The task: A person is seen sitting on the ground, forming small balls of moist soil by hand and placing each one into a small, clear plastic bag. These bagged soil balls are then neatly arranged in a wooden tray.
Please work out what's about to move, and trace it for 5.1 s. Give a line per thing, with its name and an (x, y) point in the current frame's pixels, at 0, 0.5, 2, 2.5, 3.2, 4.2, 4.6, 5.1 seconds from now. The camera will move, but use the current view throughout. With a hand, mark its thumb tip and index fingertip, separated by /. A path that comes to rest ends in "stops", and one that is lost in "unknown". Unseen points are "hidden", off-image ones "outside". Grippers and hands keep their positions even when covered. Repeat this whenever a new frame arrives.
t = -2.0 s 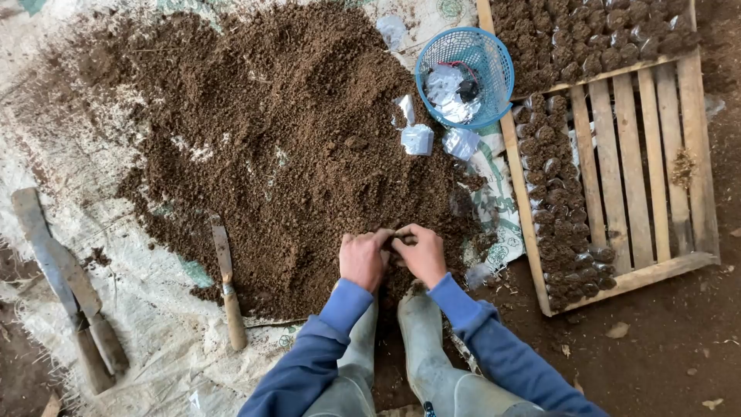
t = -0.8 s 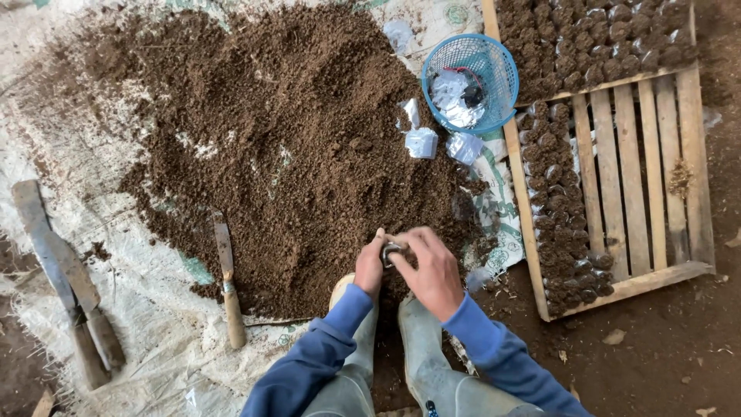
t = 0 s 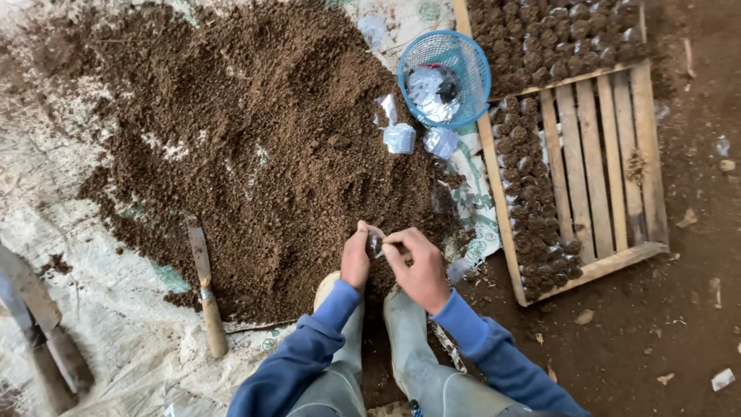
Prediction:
right hand: (388, 241)/(385, 240) (381, 263)/(374, 255) (389, 258)/(385, 250) (382, 250)/(379, 237) (392, 253)/(383, 248) (377, 262)/(379, 257) stops

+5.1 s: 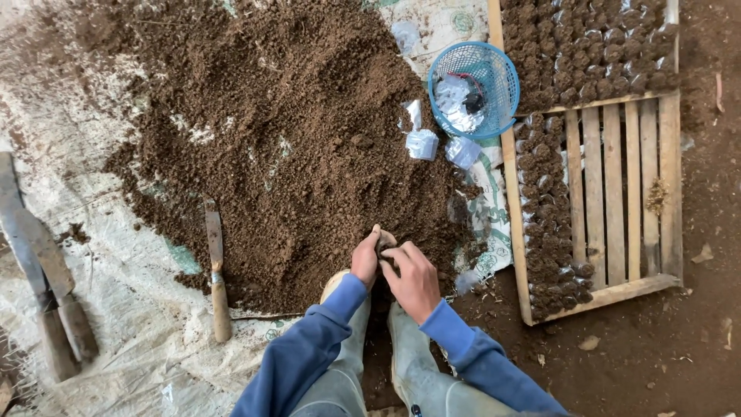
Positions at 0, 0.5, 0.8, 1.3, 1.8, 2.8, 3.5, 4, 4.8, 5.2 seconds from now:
small clear plastic soil bag: (383, 247) (385, 247) (371, 243) (361, 237) (375, 242) (381, 241) (393, 247) (392, 247) (380, 241) (377, 238)
left hand: (376, 227)/(394, 240) (377, 226)/(393, 241) (356, 217)/(380, 231) (342, 207)/(371, 222) (362, 213)/(388, 231) (372, 216)/(392, 233) (395, 227)/(401, 237) (386, 218)/(397, 249) (370, 220)/(394, 241) (361, 215)/(387, 237)
right hand: (385, 262)/(386, 255) (388, 258)/(389, 256) (400, 233)/(399, 227) (370, 258)/(374, 228) (400, 244)/(397, 238) (397, 252)/(392, 250) (406, 238)/(405, 234) (402, 239)/(400, 235) (394, 263)/(379, 245) (380, 297)/(388, 265)

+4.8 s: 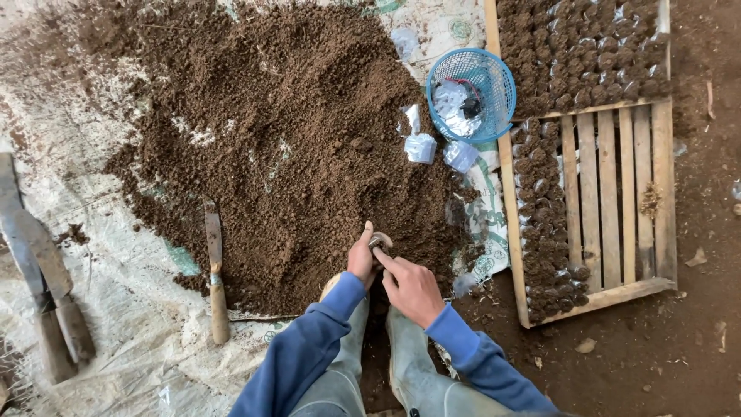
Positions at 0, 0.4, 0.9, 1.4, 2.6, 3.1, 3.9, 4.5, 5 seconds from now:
small clear plastic soil bag: (377, 247) (374, 243) (373, 245) (381, 246) (403, 248) (493, 257) (602, 268) (601, 269) (591, 266)
left hand: (367, 225)/(391, 246) (358, 220)/(384, 242) (360, 220)/(384, 241) (366, 220)/(379, 233) (384, 230)/(404, 241) (393, 248)/(403, 246) (397, 247)/(402, 244) stops
right hand: (391, 269)/(376, 250) (376, 302)/(385, 270) (397, 256)/(395, 248) (401, 246)/(386, 222) (400, 255)/(405, 234) (460, 264)/(463, 251) (570, 264)/(579, 257) (591, 258)/(585, 262) (580, 258)/(585, 260)

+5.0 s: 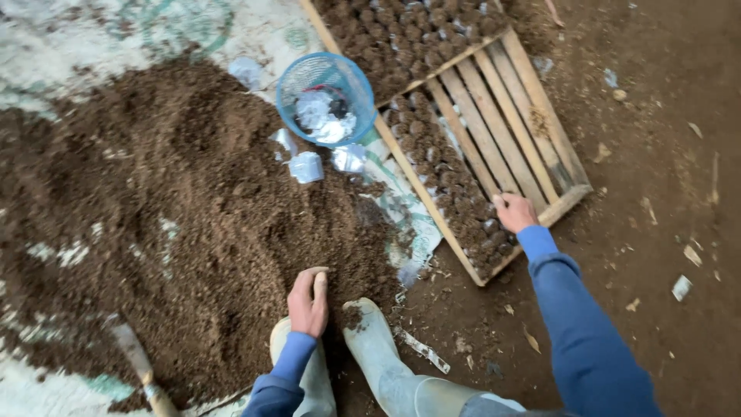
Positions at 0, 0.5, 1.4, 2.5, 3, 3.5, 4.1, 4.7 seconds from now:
small clear plastic soil bag: hidden hidden (352, 277) (332, 264) (330, 265) (335, 272) (319, 256) (325, 237)
left hand: (321, 276)/(329, 269) (333, 276)/(332, 269) (334, 267)/(344, 267) (332, 271)/(321, 270) (332, 271)/(328, 268) (327, 274)/(326, 276) (307, 257)/(288, 250) (334, 241)/(314, 229)
right hand: (495, 199)/(502, 198) (477, 185)/(476, 180) (361, 271)/(357, 267) (339, 277)/(338, 273) (336, 266)/(334, 254) (338, 263)/(336, 259) (332, 252)/(332, 249) (329, 239)/(327, 236)

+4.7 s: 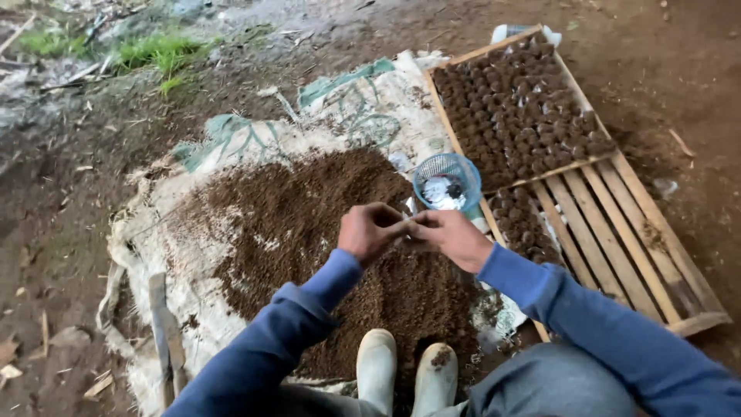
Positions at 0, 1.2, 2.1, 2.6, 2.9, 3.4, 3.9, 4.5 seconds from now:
small clear plastic soil bag: (406, 226) (384, 234) (401, 239) (397, 239) (386, 229) (388, 251) (376, 245) (375, 241)
left hand: (411, 230)/(402, 221) (381, 244)/(375, 238) (390, 254)/(397, 240) (396, 238)/(391, 231) (387, 233)/(377, 224) (389, 255)/(390, 246) (367, 243)/(374, 240) (365, 238)/(365, 240)
right hand: (407, 224)/(408, 227) (397, 229)/(402, 230) (404, 255)/(400, 253) (397, 256)/(395, 254) (408, 256)/(404, 257) (378, 291)/(374, 286) (386, 232)/(388, 233) (376, 246)/(377, 231)

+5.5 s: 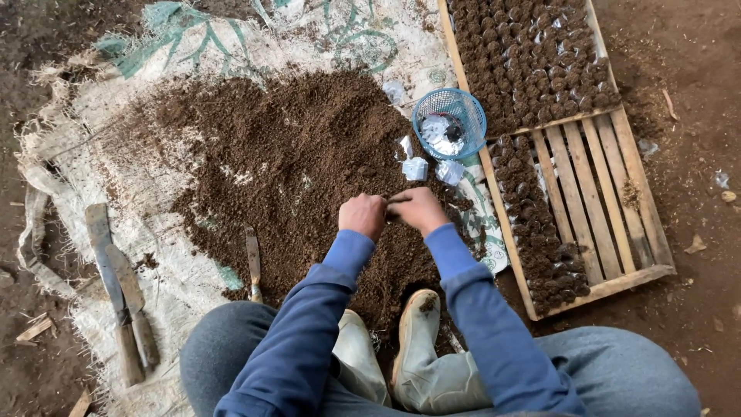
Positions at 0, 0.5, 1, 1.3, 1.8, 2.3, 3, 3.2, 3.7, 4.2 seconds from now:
small clear plastic soil bag: (387, 208) (391, 206) (389, 214) (381, 212) (378, 205) (378, 212) (382, 215) (383, 216) (377, 206) (374, 230)
left hand: (374, 212)/(377, 219) (378, 210)/(379, 218) (378, 213)/(376, 217) (369, 209)/(368, 214) (370, 209)/(376, 212) (367, 214)/(367, 216) (373, 217)/(380, 215) (370, 207)/(365, 196) (347, 191)/(381, 202) (348, 209)/(380, 222)
right hand: (390, 207)/(391, 201) (388, 210)/(394, 205) (391, 214)/(392, 215) (385, 227)/(387, 214) (383, 276)/(380, 268) (386, 204)/(392, 199) (388, 215)/(389, 214) (393, 215)/(394, 215) (389, 201)/(390, 196) (405, 235)/(390, 217)

